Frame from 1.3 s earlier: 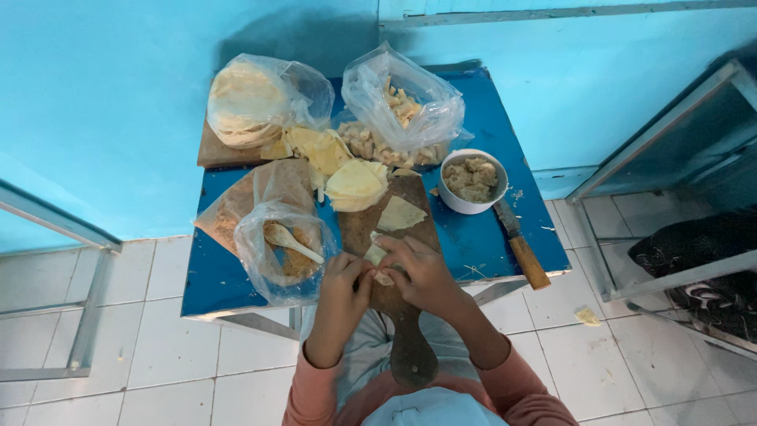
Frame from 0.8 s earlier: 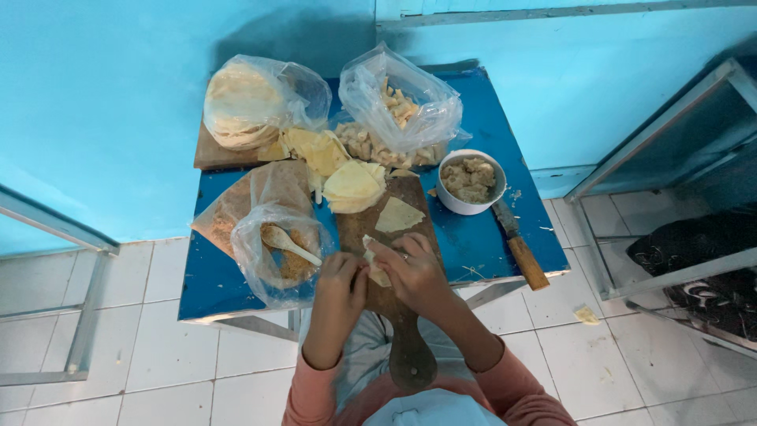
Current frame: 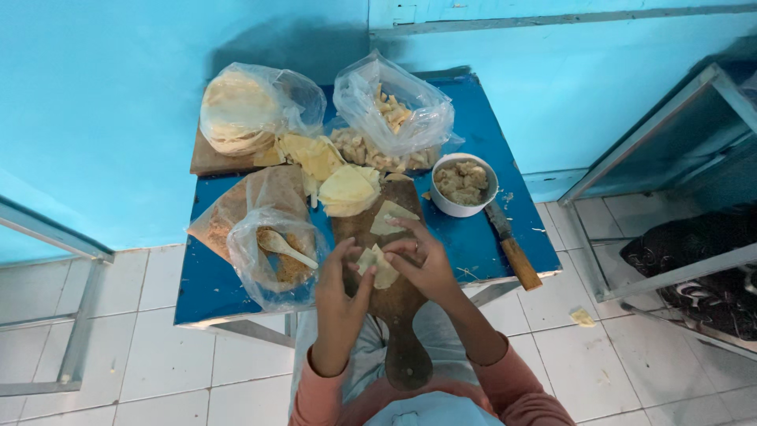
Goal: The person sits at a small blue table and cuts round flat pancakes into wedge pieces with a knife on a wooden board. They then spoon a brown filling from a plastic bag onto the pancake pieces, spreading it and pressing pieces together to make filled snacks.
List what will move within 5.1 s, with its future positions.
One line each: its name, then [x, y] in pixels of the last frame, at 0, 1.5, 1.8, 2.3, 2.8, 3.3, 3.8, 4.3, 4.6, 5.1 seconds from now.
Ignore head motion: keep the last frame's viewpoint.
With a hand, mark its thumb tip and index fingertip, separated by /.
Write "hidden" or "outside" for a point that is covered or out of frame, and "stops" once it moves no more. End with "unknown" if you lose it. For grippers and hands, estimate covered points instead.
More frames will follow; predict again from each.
white plastic spoon: [285, 248] [285, 248] [285, 243] [287, 243] [295, 259] [298, 260] [346, 242] [388, 272] [385, 275] [390, 260]
left hand: [372, 268]/[350, 241] [372, 265]/[369, 258] [373, 271]/[360, 245] [376, 274]/[369, 258] [371, 274]/[362, 268] [361, 273]/[351, 256] [361, 277]/[356, 266] [353, 283]/[340, 264] stops
right hand: [388, 257]/[392, 221] [384, 197]/[378, 157] [310, 261]/[298, 237] [312, 242]/[291, 225] [312, 246]/[297, 233] [312, 248]/[306, 231] [377, 230]/[379, 216] [424, 271]/[427, 266] [424, 281]/[425, 278] [426, 260]/[437, 246]

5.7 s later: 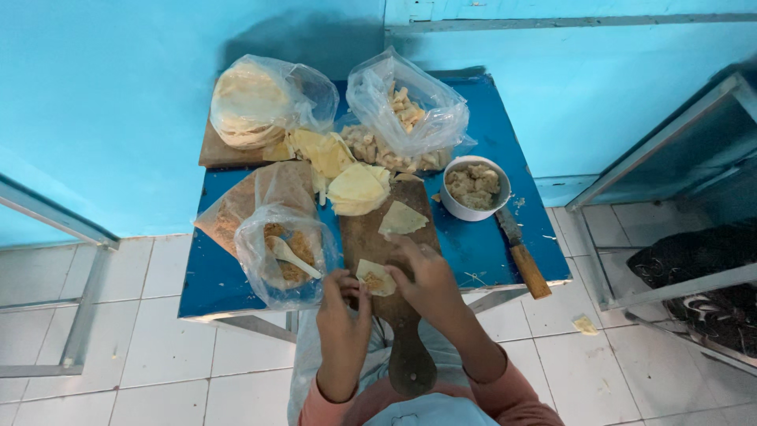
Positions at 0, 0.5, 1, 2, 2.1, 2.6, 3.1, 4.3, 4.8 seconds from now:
pancake wedge: [375, 278] [377, 280] [383, 282] [381, 282] [381, 280] [379, 277] [379, 277] [372, 274] [370, 262]
left hand: [363, 288]/[346, 271] [362, 288]/[346, 268] [370, 293]/[359, 272] [377, 298]/[373, 274] [376, 296]/[370, 272] [379, 295]/[371, 270] [376, 288]/[372, 272] [370, 285]/[366, 279] [361, 268]/[359, 256]
right hand: [388, 268]/[389, 234] [400, 280]/[401, 248] [395, 288]/[400, 254] [387, 308]/[388, 272] [393, 314]/[389, 272] [393, 306]/[389, 260] [392, 286]/[382, 256] [382, 276]/[369, 252] [381, 267]/[363, 240]

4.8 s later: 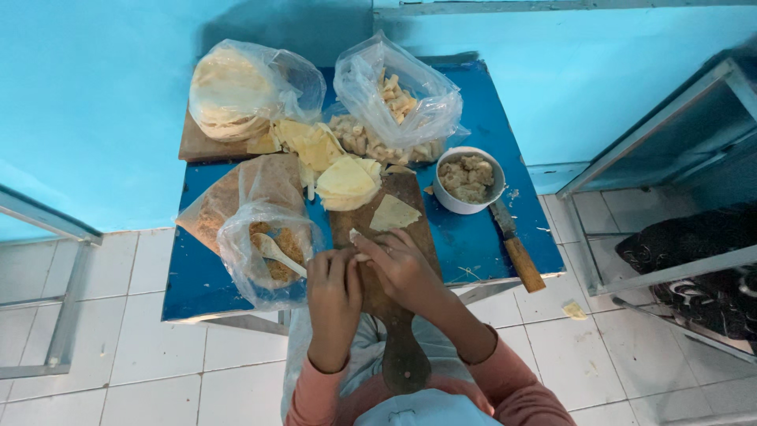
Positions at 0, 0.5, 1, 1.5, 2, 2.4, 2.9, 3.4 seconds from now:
white plastic spoon: [279, 254] [279, 254] [279, 254] [279, 254] [279, 254] [282, 248] [289, 237] [298, 256]
pancake wedge: [394, 214] [394, 214] [394, 214] [389, 211] [381, 249] [391, 245] stops
left hand: [353, 263]/[351, 251] [370, 268]/[351, 246] [342, 278]/[324, 258] [353, 277]/[344, 263] [321, 286]/[311, 276] [278, 287]/[252, 280] [270, 287]/[265, 291] [278, 287]/[272, 288]
right hand: [373, 261]/[355, 234] [381, 262]/[372, 221] [433, 111]/[466, 54] [400, 219]/[389, 191] [385, 264]/[373, 238] [307, 263]/[292, 234] [316, 237]/[307, 218] [325, 239]/[320, 219]

